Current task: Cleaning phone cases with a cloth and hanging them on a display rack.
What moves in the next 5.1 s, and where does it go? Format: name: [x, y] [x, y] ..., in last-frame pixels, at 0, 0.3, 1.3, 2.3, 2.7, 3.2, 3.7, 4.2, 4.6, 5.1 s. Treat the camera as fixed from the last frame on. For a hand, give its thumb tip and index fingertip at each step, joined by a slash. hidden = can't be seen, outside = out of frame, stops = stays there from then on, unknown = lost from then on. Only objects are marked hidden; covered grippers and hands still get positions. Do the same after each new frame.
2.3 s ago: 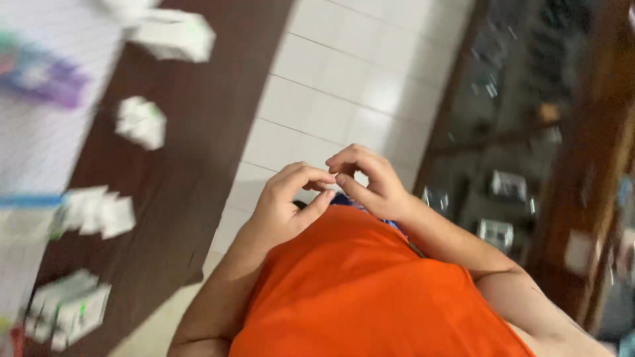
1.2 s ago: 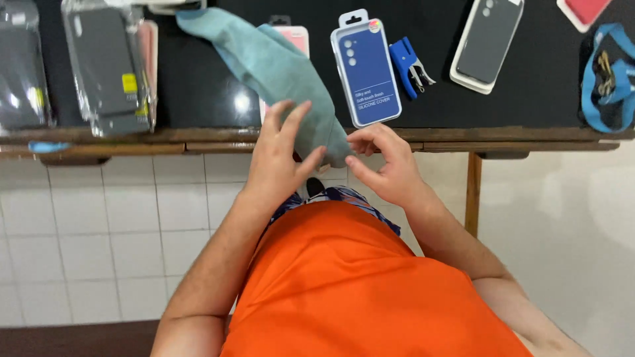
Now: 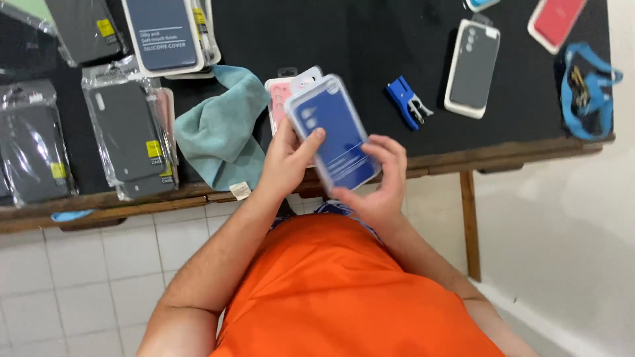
teal cleaning cloth: [222, 127] [222, 127] [277, 132] outside outside [363, 127] [365, 102] stops
royal blue packaged silicone case: [333, 135] [328, 146] [289, 294] [244, 331] [337, 341] [273, 302] outside outside outside outside
left hand: [319, 134]/[314, 113] [319, 143]/[310, 115] [264, 277]/[286, 275] outside/[244, 336] outside/[280, 306] outside/[222, 307] outside outside outside outside
right hand: [328, 194]/[365, 150] [348, 140]/[345, 100] [293, 104]/[277, 80] outside outside/[266, 333] [383, 104]/[378, 79] [316, 323]/[295, 336] outside outside outside

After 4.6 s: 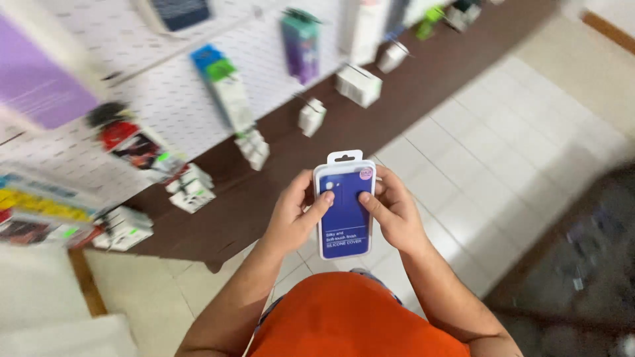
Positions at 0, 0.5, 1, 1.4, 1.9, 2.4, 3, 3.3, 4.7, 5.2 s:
royal blue packaged silicone case: [344, 210] [273, 90] [194, 5] outside outside stops
left hand: [328, 195]/[328, 179] [250, 88]/[232, 48] outside outside [361, 131]/[356, 115] [486, 328]/[501, 327] outside outside outside [422, 332]/[482, 331]
right hand: [362, 196]/[360, 167] [271, 69]/[256, 25] outside outside [370, 162]/[368, 161] outside/[475, 355] outside outside outside outside/[458, 355]

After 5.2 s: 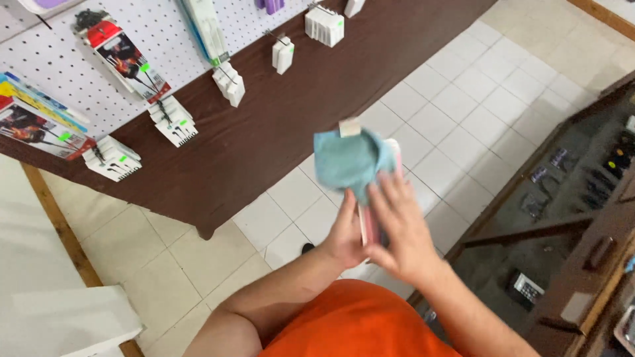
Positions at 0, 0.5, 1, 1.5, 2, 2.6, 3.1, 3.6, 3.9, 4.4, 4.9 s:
teal cleaning cloth: [352, 162] [270, 67] [270, 5] [341, 65] [358, 41] outside outside outside outside [351, 102] [440, 309]
pink packaged phone case: [377, 203] [315, 79] [280, 117] [278, 93] [309, 62] outside outside outside outside hidden hidden
left hand: [352, 182]/[400, 179] [280, 108]/[330, 97] [237, 131]/[285, 123] [283, 110]/[273, 86] [307, 87]/[255, 44] outside outside outside outside [346, 124]/[365, 99] [425, 309]/[431, 308]
right hand: [368, 249]/[374, 183] [293, 186]/[293, 109] [277, 136]/[266, 70] [351, 50]/[346, 49] [328, 30]/[298, 2] outside outside outside outside [367, 112]/[373, 108] [399, 296]/[466, 320]

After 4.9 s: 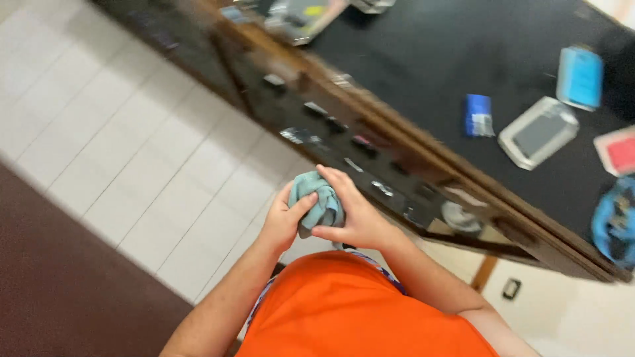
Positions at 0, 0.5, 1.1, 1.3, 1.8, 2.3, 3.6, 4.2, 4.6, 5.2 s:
teal cleaning cloth: [317, 201] [458, 158] [418, 74] [412, 73] [411, 68] [417, 66] [416, 75] stops
black packaged phone case: [539, 133] [539, 133] [539, 133] [539, 133] [539, 133] [539, 133] [543, 128] [620, 163] [604, 151] [465, 122]
left hand: [319, 197]/[317, 189] [435, 166]/[429, 142] [390, 91]/[382, 84] [389, 83]/[381, 80] [396, 86]/[382, 96] [401, 112]/[397, 107] [492, 139]/[500, 128] [510, 156]/[519, 140] [505, 157]/[518, 142] [446, 143]/[444, 117]
right hand: [314, 232]/[321, 170] [460, 165]/[469, 137] [435, 76]/[449, 54] [421, 88]/[419, 90] [413, 79]/[412, 94] [417, 95]/[424, 110] [495, 160]/[568, 146] [575, 184]/[633, 178] [557, 181]/[622, 168] [451, 163]/[488, 117]

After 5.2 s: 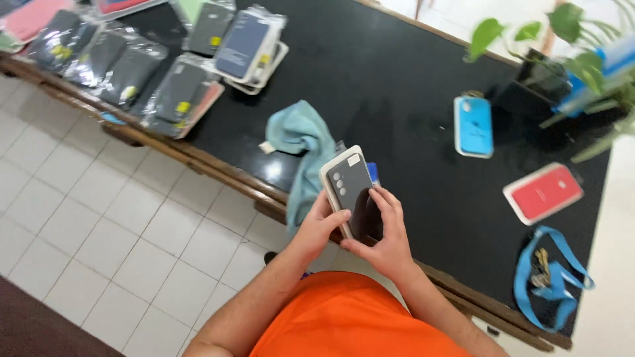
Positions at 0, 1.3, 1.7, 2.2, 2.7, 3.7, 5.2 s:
black packaged phone case: [352, 195] [55, 356] outside outside outside outside outside
navy packaged phone case: hidden [14, 343] outside outside outside outside outside
left hand: [344, 213]/[343, 184] outside outside outside outside outside outside
right hand: [341, 242]/[371, 190] outside/[39, 346] outside outside outside outside unknown

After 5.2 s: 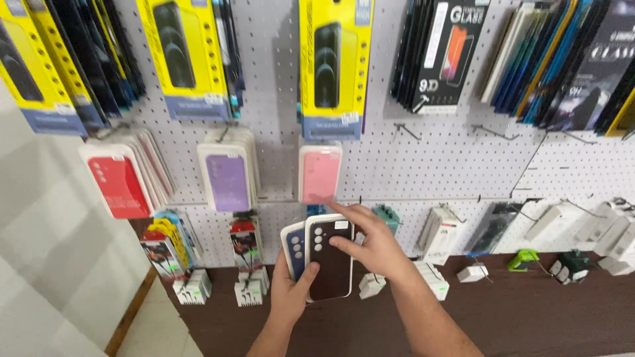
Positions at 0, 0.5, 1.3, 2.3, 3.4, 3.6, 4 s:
black packaged phone case: [329, 257] [333, 193] [327, 174] hidden hidden hidden hidden
navy packaged phone case: [294, 250] [262, 257] [322, 289] outside hidden hidden hidden
left hand: [314, 261]/[302, 238] [253, 262]/[243, 246] [313, 283]/[318, 275] outside unknown
right hand: [332, 238]/[330, 204] [335, 174]/[336, 158] [355, 280]/[348, 269] outside unknown

